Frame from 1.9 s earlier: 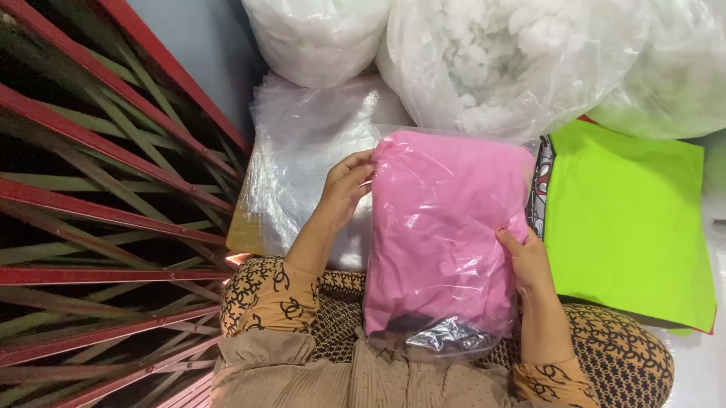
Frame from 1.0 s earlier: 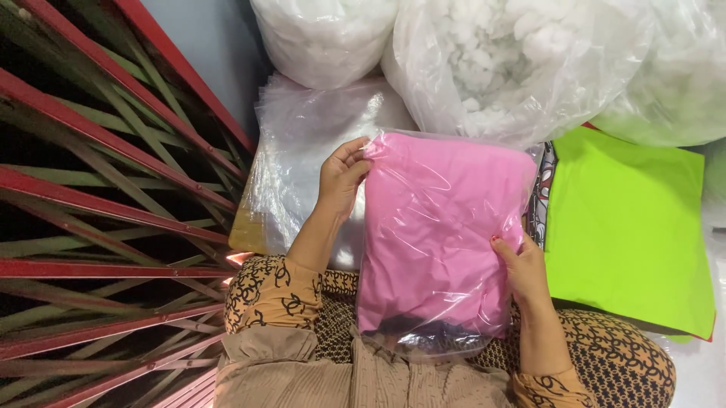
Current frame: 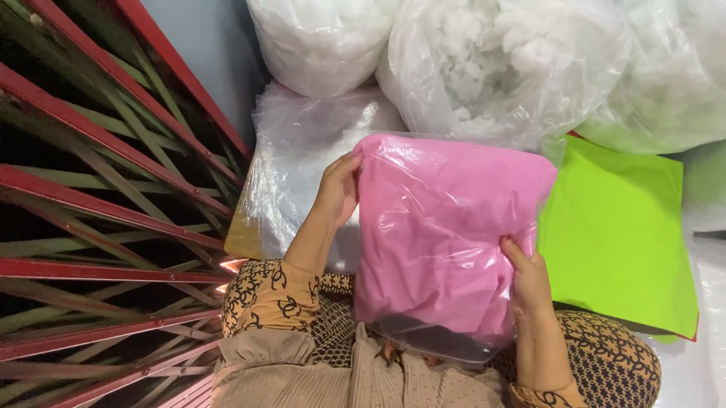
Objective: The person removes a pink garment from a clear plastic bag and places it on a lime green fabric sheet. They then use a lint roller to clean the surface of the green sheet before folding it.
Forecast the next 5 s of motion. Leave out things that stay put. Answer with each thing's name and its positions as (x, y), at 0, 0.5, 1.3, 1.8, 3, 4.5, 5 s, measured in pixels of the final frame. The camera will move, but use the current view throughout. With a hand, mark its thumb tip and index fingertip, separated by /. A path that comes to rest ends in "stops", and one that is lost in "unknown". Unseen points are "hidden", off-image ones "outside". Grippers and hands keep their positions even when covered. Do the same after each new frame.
pink cushion in a clear plastic bag: (448, 240) (451, 236) (529, 204) (462, 218) (474, 220) (503, 239) (507, 246)
left hand: (359, 158)/(362, 157) (354, 152)/(355, 149) (358, 164)/(374, 158) (395, 231)/(384, 201) (385, 280)/(382, 212) (400, 204)/(407, 183) (400, 201)/(406, 192)
right hand: (500, 237)/(500, 231) (504, 244)/(505, 242) (572, 218)/(560, 230) (464, 187)/(479, 141) (426, 229)/(434, 203) (487, 208)/(496, 213) (493, 220)/(490, 218)

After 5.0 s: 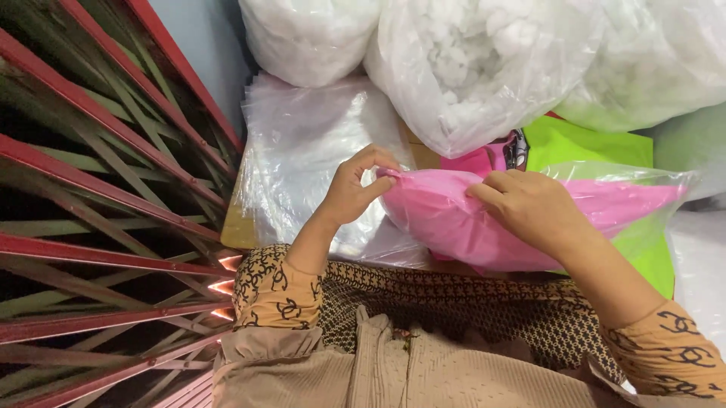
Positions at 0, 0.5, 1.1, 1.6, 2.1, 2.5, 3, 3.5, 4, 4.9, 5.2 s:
pink cushion in a clear plastic bag: (499, 218) (473, 205) (487, 157) (446, 204) (442, 207) (436, 214) (445, 220) (442, 240) (549, 140) (542, 184) (545, 186)
left hand: (395, 182)/(401, 172) (369, 146)/(370, 148) (337, 178)/(339, 165) (357, 214)/(344, 198) (381, 167)/(349, 156) (379, 143)/(377, 153) (392, 165)/(387, 157) (382, 179)/(389, 178) (367, 153)/(387, 137) (409, 209)/(411, 199) (397, 183)/(399, 184)
right hand: (484, 195)/(481, 193) (530, 198)/(558, 206) (594, 187)/(580, 194) (450, 232)/(454, 200) (432, 165)/(433, 155) (419, 166)/(429, 165) (473, 192)/(485, 154) (528, 211)/(541, 214) (591, 143)/(579, 135) (658, 141)/(644, 135) (653, 152)/(644, 145)

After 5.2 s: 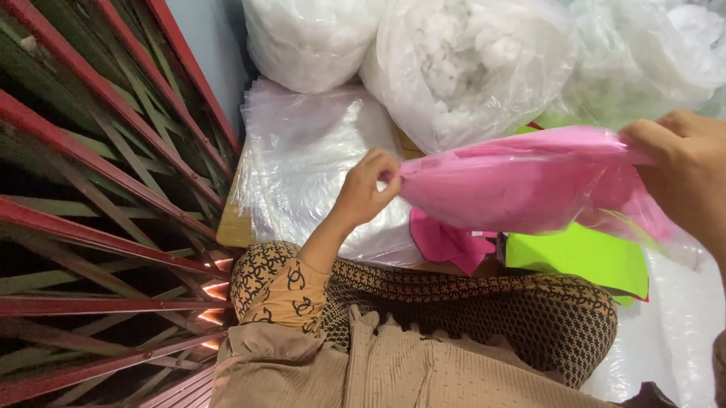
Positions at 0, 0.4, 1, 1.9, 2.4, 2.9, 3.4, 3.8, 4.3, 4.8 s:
pink cushion in a clear plastic bag: (533, 181) (504, 201) (416, 192) (384, 197) (400, 195) (399, 194) (521, 179) (495, 243) (458, 174) (470, 217)
left hand: (396, 179)/(398, 180) (381, 163)/(377, 150) (377, 86)/(372, 48) (377, 184)/(362, 161) (428, 236)/(414, 205) (424, 271)/(440, 242) (452, 129)/(456, 107) (397, 134)/(400, 136) (369, 128)/(371, 132) (416, 237)/(423, 243)
right hand: (628, 151)/(620, 144) (602, 187)/(607, 167) (515, 165)/(541, 124) (393, 206)/(404, 183) (463, 250)/(458, 242) (451, 260)/(461, 233) (595, 197)/(650, 167) (626, 166)/(630, 166) (567, 162)/(563, 157) (577, 223)/(600, 204)

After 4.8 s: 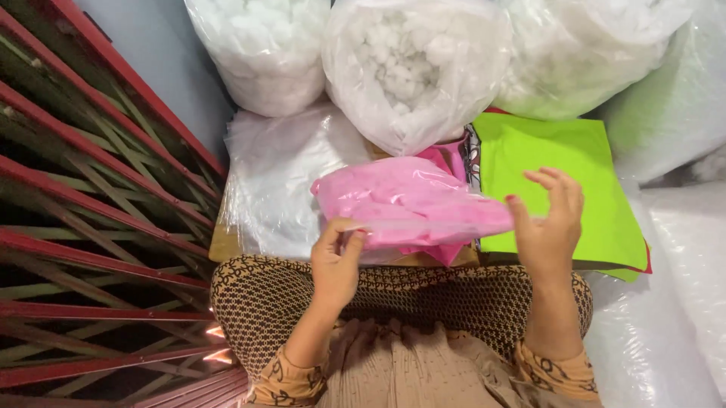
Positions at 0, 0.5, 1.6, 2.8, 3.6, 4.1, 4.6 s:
pink cushion in a clear plastic bag: (406, 204) (419, 204) (450, 183) (393, 201) (400, 190) (430, 157) (438, 85)
left hand: (358, 230)/(364, 234) (401, 258)/(404, 255) (345, 202)/(343, 182) (353, 196)/(344, 182) (360, 200)/(347, 180) (325, 150)/(322, 124) (323, 47)/(294, 76)
right hand: (509, 197)/(527, 174) (427, 249)/(425, 250) (569, 117)/(578, 125) (370, 205)/(380, 183) (349, 238)/(363, 216) (524, 110)/(517, 127) (596, 55)/(601, 75)

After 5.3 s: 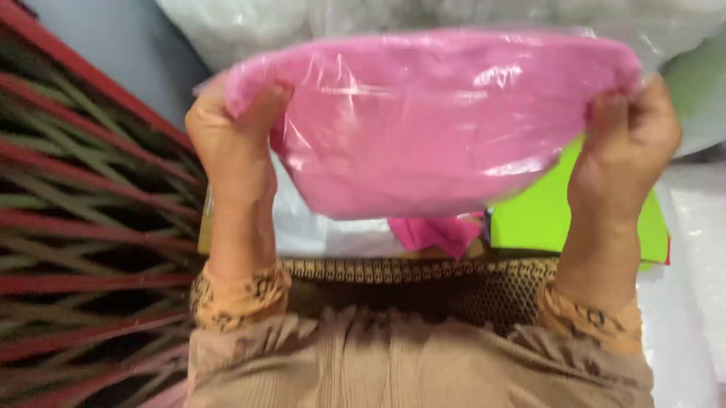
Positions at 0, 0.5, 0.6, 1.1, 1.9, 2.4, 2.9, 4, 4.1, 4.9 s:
pink cushion in a clear plastic bag: (431, 119) (440, 146) (398, 161) (366, 196) (367, 202) (368, 208) (368, 197) (364, 197) (364, 200) (328, 169)
left hand: (285, 82)/(274, 88) (304, 166)/(290, 161) (289, 174)/(272, 182) (330, 183)/(312, 163) (348, 154)/(336, 135) (359, 161)/(351, 143) (369, 202)/(358, 175) (374, 178)/(360, 149) (376, 178)/(359, 155) (230, 168)/(217, 143)
right hand: (608, 84)/(604, 105) (602, 26)/(596, 49) (497, 4)/(490, 18) (340, 191)/(351, 164) (387, 179)/(398, 155) (409, 183)/(426, 164) (379, 221)/(386, 193) (390, 192)/(399, 166) (388, 193)/(397, 167) (428, 170)/(434, 163)

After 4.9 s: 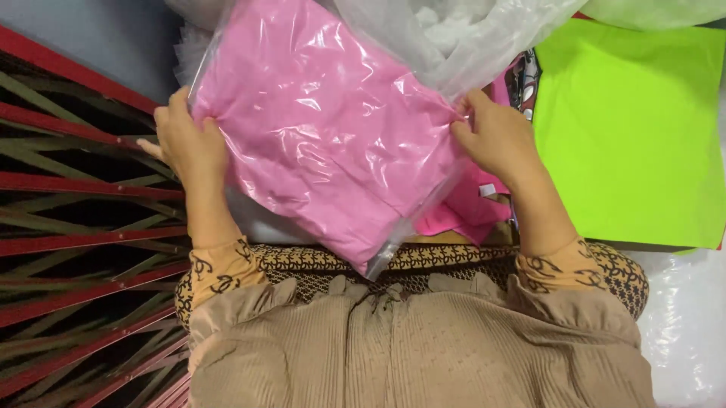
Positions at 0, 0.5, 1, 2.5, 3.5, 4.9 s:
pink cushion in a clear plastic bag: (329, 125) (328, 134) (343, 143) (350, 116) (351, 110) (347, 125)
left hand: (209, 123)/(189, 93) (385, 170)/(368, 135) (381, 237)/(390, 213) (394, 189)/(395, 188) (390, 184)/(387, 191) (373, 226)/(344, 199)
right hand: (454, 127)/(462, 117) (391, 153)/(394, 120) (430, 190)/(424, 179) (402, 183)/(402, 180) (392, 185)/(397, 180) (379, 154)/(382, 160)

